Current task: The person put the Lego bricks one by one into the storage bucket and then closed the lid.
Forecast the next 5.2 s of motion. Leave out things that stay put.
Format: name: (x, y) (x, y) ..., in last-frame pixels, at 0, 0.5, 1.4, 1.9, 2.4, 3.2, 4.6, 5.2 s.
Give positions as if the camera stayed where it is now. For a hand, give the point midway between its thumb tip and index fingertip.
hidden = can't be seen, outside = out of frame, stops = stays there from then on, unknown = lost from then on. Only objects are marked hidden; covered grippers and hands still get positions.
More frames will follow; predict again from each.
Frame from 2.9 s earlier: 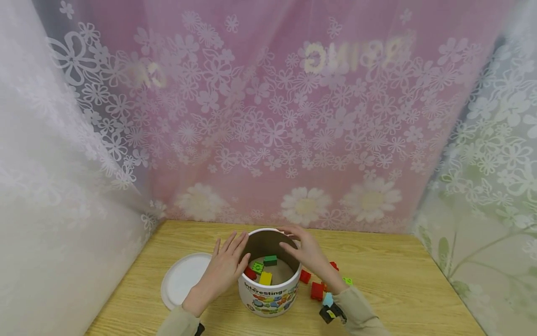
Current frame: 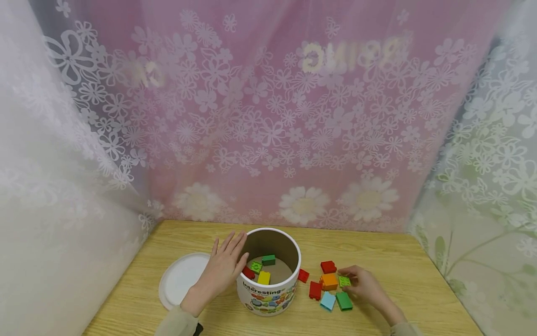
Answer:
lime green Lego brick: (344, 281) (344, 278) (340, 260) (329, 250) (312, 240) (282, 244) (283, 279) (283, 279)
right hand: (345, 281) (345, 279) (340, 259) (330, 249) (313, 240) (283, 245) (298, 236) (317, 239)

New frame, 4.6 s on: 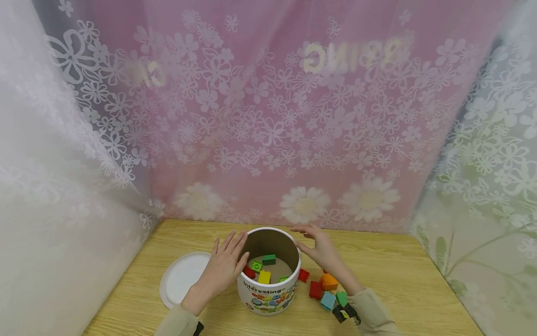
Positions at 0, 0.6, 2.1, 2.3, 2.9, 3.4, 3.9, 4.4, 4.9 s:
green Lego brick: (342, 298) (342, 298) (344, 298) (344, 300) (344, 298) (347, 274) (336, 258) (316, 245) (291, 242)
right hand: (298, 236) (317, 239) (342, 296) (342, 301) (344, 297) (346, 274) (337, 258) (318, 246) (293, 243)

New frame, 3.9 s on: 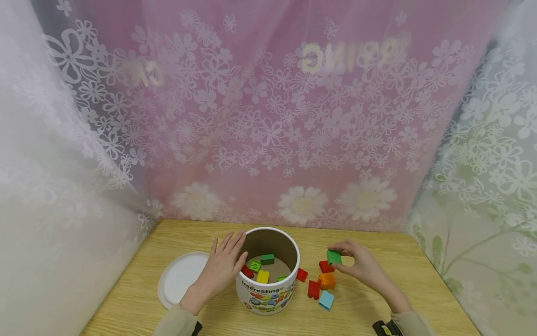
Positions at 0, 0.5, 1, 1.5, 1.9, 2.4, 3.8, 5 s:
green Lego brick: (334, 257) (314, 244) (289, 242) (277, 249) (276, 250) (272, 276) stops
right hand: (335, 257) (316, 245) (291, 242) (279, 249) (278, 252) (283, 240) (325, 254) (327, 274)

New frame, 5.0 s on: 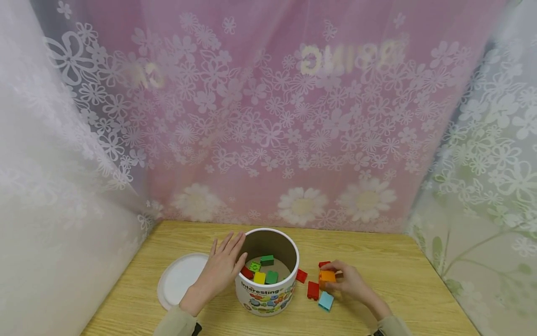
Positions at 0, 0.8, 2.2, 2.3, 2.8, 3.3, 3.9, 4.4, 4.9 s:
orange Lego brick: (327, 277) (325, 259) (296, 235) (293, 235) (280, 240) (276, 246) (276, 265) stops
right hand: (327, 275) (324, 258) (297, 235) (295, 235) (282, 240) (277, 246) (282, 239) (295, 233) (313, 230)

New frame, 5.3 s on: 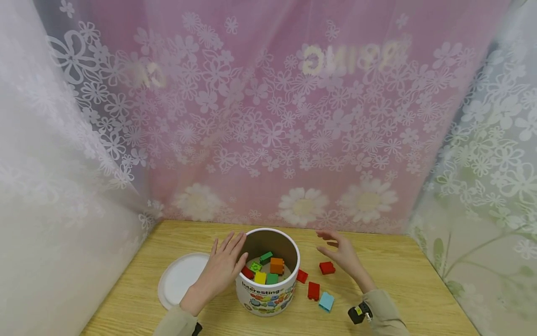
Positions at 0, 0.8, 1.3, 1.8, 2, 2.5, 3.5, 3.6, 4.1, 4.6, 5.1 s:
red Lego brick: (327, 268) (327, 268) (327, 267) (325, 256) (324, 253) (317, 244) (290, 240) (286, 240) (273, 247) (268, 252) (264, 266)
right hand: (322, 239) (326, 263) (328, 268) (326, 256) (324, 253) (317, 244) (289, 240) (287, 240) (274, 248) (270, 253) (270, 247)

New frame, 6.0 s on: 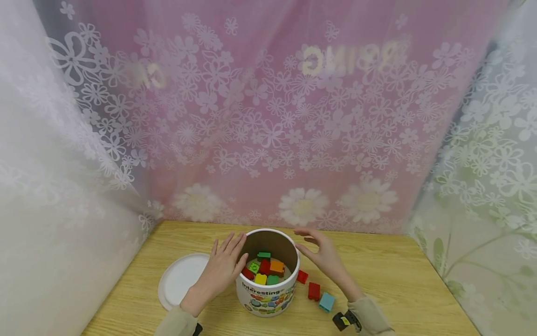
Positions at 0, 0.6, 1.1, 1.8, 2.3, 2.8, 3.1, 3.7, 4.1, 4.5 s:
light blue Lego brick: (326, 301) (326, 301) (326, 301) (326, 301) (328, 292) (329, 273) (326, 264) (313, 248) (299, 242) (284, 242)
right hand: (300, 238) (318, 252) (326, 278) (327, 302) (328, 293) (330, 272) (327, 262) (315, 247) (301, 241) (286, 241)

